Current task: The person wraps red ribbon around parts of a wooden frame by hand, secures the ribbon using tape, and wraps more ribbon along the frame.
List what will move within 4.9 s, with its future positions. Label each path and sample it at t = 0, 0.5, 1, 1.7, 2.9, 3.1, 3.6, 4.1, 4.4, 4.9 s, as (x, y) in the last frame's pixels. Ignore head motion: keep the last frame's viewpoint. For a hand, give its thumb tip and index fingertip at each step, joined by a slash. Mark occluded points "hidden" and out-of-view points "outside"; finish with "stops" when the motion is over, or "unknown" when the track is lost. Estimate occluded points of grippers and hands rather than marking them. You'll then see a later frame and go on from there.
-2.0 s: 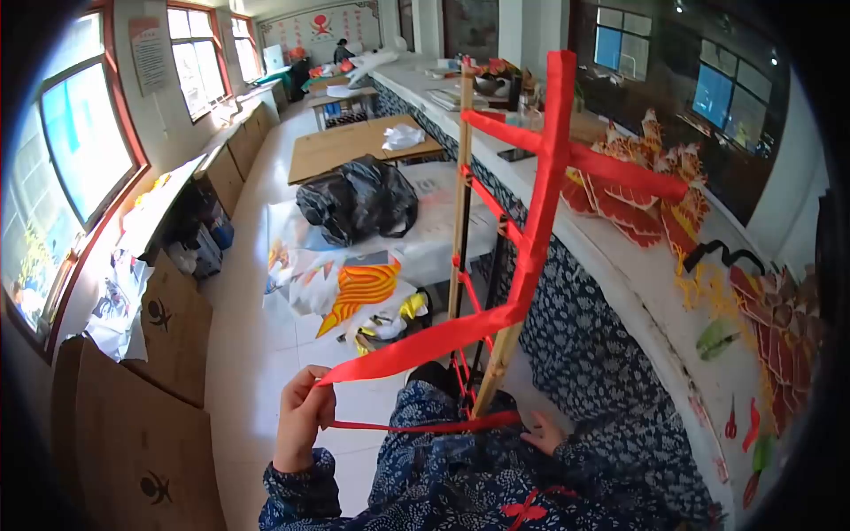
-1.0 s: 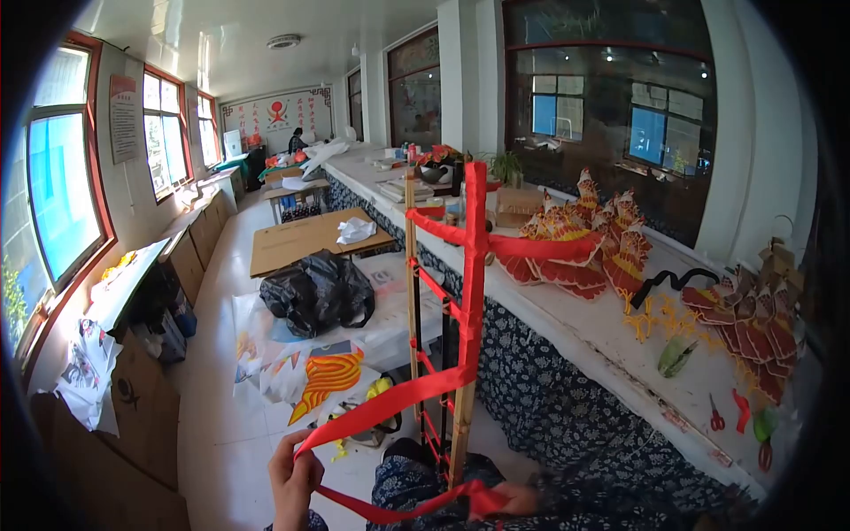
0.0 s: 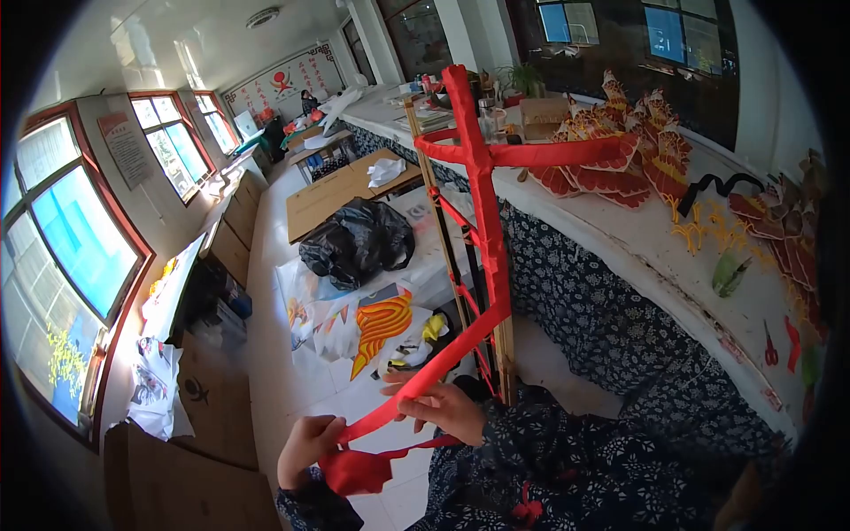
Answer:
wooden ladder-like frame partly wrapped in red: (493, 255) (493, 255) (493, 255) (477, 248) (479, 248) (500, 253) (516, 255) (507, 263) (513, 251) (511, 258)
long red ribbon: (372, 422) (473, 342) (456, 335) (455, 327) (470, 296) (477, 295) (484, 293) (475, 295) (477, 292) (473, 301)
left hand: (330, 416)/(339, 426) (472, 364)/(462, 346) (460, 335)/(449, 344) (444, 348)/(417, 352) (488, 292)/(463, 295) (490, 293)/(469, 294) (489, 291)/(470, 295) (492, 291)/(469, 297) (495, 290)/(476, 290) (487, 294)/(471, 285)
right hand: (406, 405)/(392, 396) (402, 425)/(398, 416) (530, 269)/(532, 222) (465, 204)/(465, 196) (463, 230)/(468, 197) (485, 299)/(475, 220) (509, 303)/(499, 267) (500, 308)/(484, 289) (509, 298)/(475, 271) (512, 301)/(487, 295)

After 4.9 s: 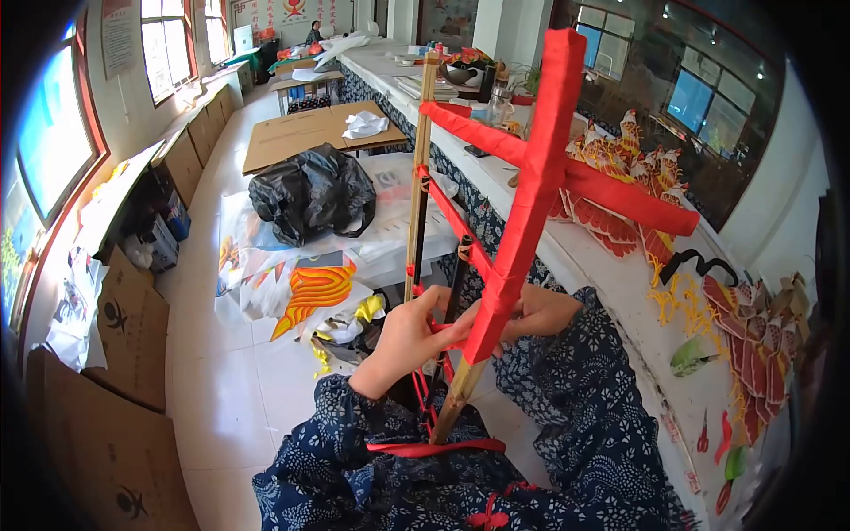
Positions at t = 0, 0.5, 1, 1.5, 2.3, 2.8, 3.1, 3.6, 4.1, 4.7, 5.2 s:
wooden ladder-like frame partly wrapped in red: (502, 289) (491, 290) (484, 289) (488, 287) (498, 279) (483, 288) (488, 288) (480, 287) (488, 281) (481, 262) (459, 265)
long red ribbon: (445, 331) (418, 351) (369, 399) (349, 440) (301, 399) (387, 312) (433, 307) (448, 362) (446, 362) (500, 322) (465, 405)
left hand: (463, 325)/(445, 307) (415, 361)/(418, 332) (322, 426)/(320, 425) (280, 467)/(281, 465) (215, 378)/(222, 365) (386, 309)/(394, 285) (449, 317)/(435, 289) (457, 349)/(476, 308) (465, 315)/(467, 288) (449, 330)/(442, 286) (440, 327)/(442, 306)
right hand: (494, 349)/(464, 329) (474, 342)/(467, 334) (470, 313)/(468, 305) (475, 299)/(464, 302) (498, 296)/(483, 296) (478, 298)/(470, 282) (498, 314)/(475, 276) (491, 277)/(471, 271) (477, 304)/(461, 300) (576, 307)/(570, 311) (536, 417)/(541, 407)

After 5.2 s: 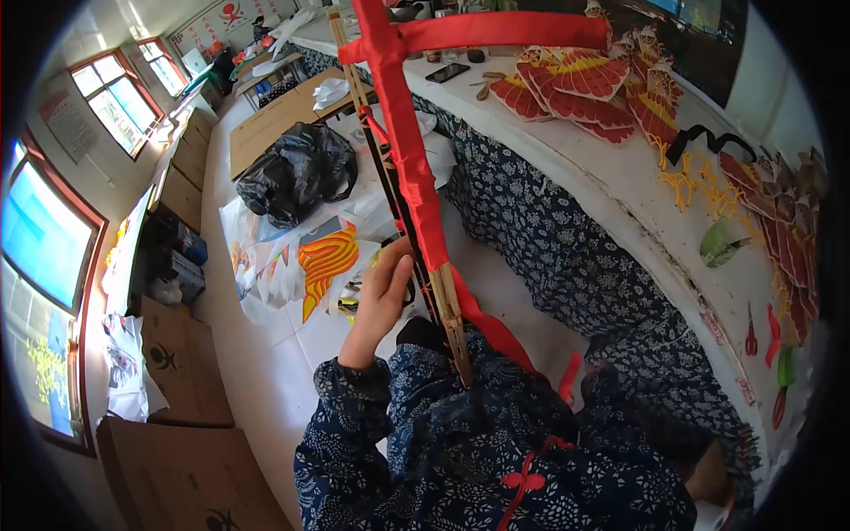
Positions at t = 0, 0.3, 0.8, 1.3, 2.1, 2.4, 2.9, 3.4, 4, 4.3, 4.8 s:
wooden ladder-like frame partly wrapped in red: (418, 192) (389, 199) (350, 224) (330, 236) (342, 232) (360, 224) (371, 208) (360, 208) (389, 189) stops
long red ribbon: (498, 335) (473, 313) (497, 255) (445, 255) (495, 270) (526, 306) (456, 347) (386, 336) (397, 320) (383, 316) (375, 303)
left hand: (410, 262)/(410, 240) (407, 242)/(435, 241) (403, 261)/(428, 269) (366, 257)/(408, 284) (368, 253)/(413, 284) (382, 247)/(418, 283) (388, 250)/(425, 273) (376, 281)/(405, 278) (387, 329)/(392, 326) (368, 327)/(377, 326) (353, 313)/(355, 313)
right hand: (573, 333)/(577, 322) (495, 318)/(486, 288) (530, 252)/(520, 247) (474, 253)/(468, 250) (534, 277)/(536, 266) (548, 326)/(563, 312) (467, 404)/(494, 393) (350, 390)/(373, 391) (368, 402)/(377, 395) (425, 249)/(440, 215) (369, 195)/(374, 159)

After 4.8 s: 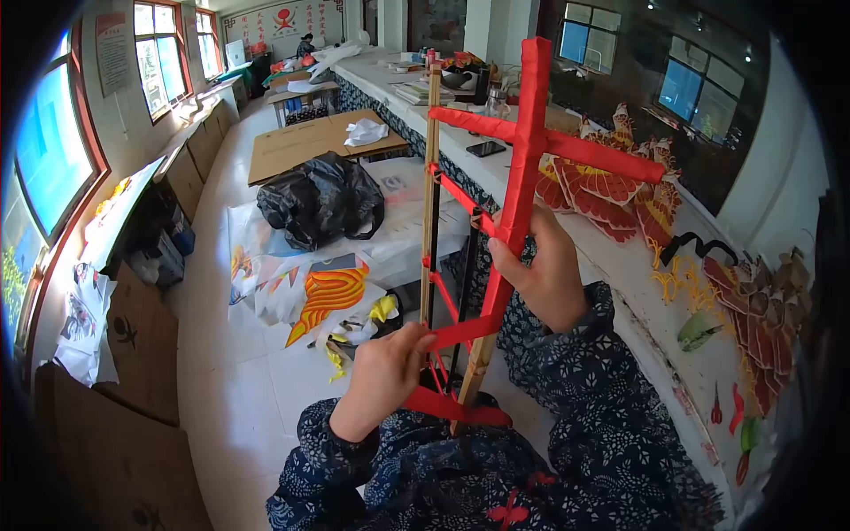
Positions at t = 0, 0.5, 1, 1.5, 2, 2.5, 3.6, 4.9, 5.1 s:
long red ribbon: (452, 335) (466, 314) (459, 365) (458, 358) (459, 356) (426, 357) (366, 421) (320, 423) (363, 449)
left hand: (430, 340)/(427, 341) (455, 305)/(443, 311) (474, 297)/(460, 284) (479, 298)/(464, 285) (475, 304)/(463, 283) (427, 363)/(423, 340) (387, 461)/(384, 441) (287, 384)/(298, 365) (363, 429)/(395, 422)
right hand: (496, 243)/(505, 218) (497, 249)/(509, 225) (494, 290)/(504, 224) (514, 328)/(507, 270) (508, 303)/(488, 287) (486, 427)/(476, 419) (349, 397)/(331, 405) (369, 464)/(364, 458) (371, 477)/(346, 453)

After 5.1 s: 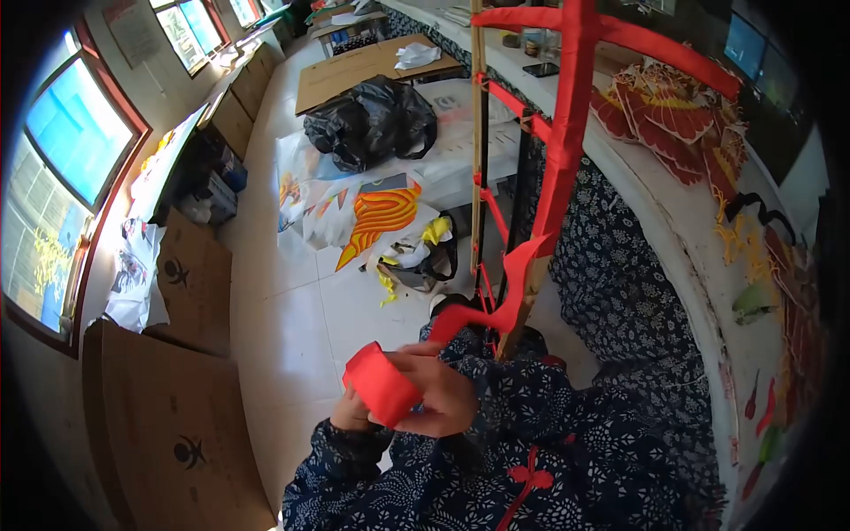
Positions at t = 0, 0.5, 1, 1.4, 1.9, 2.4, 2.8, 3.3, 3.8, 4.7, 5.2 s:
long red ribbon: (382, 382) (336, 347) (352, 316) (355, 393) (277, 328) (346, 217) (511, 154) (529, 175) (515, 172) (584, 186) (604, 216)
left hand: (386, 359)/(425, 353) (241, 311)/(259, 293) (337, 315)/(326, 279) (333, 359)/(333, 331) (220, 319)/(221, 297) (319, 213)/(314, 187) (508, 171)/(503, 113) (540, 187)/(551, 159) (506, 175)/(506, 133) (561, 190)/(581, 169) (516, 188)/(516, 167)
right hand: (385, 415)/(361, 386) (473, 388)/(475, 372) (378, 405)/(375, 388) (314, 377)/(296, 357) (557, 236)/(565, 198) (568, 186)/(544, 177) (535, 177)/(523, 155) (544, 178)/(535, 151) (608, 125)/(599, 120) (589, 181)/(576, 159) (619, 175)/(615, 176)

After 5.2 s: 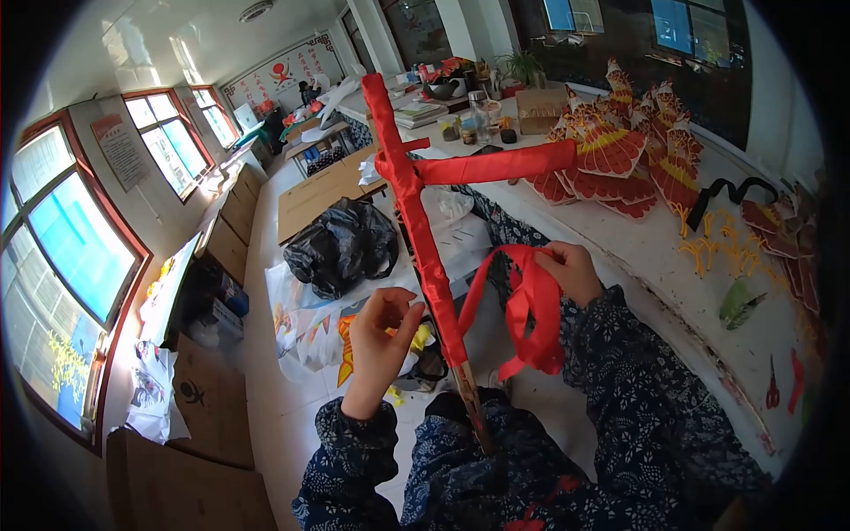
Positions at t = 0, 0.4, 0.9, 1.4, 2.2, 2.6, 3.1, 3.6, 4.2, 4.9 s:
wooden ladder-like frame partly wrapped in red: (433, 279) (422, 276) (422, 276) (459, 289) (468, 272) (466, 273) (461, 279) (448, 289) (458, 281) (455, 276)
long red ribbon: (531, 303) (541, 337) (487, 342) (491, 348) (453, 334) (459, 337) (457, 365) (483, 347) (486, 359) (454, 360)
left hand: (418, 317)/(416, 297) (450, 323)/(459, 312) (457, 321)/(465, 311) (445, 326)/(442, 299) (443, 333)/(436, 314) (434, 329)/(437, 325) (435, 323)/(437, 326) (438, 325)/(443, 328) (440, 324)/(444, 325) (430, 328)/(434, 329)
right hand: (536, 259)/(536, 259) (550, 312)/(551, 310) (486, 352)/(479, 335) (465, 308)/(460, 305) (457, 325)/(449, 322) (465, 330)/(462, 325) (478, 318)/(475, 321) (482, 323)/(476, 320) (477, 343)/(466, 330) (459, 336)/(458, 339)

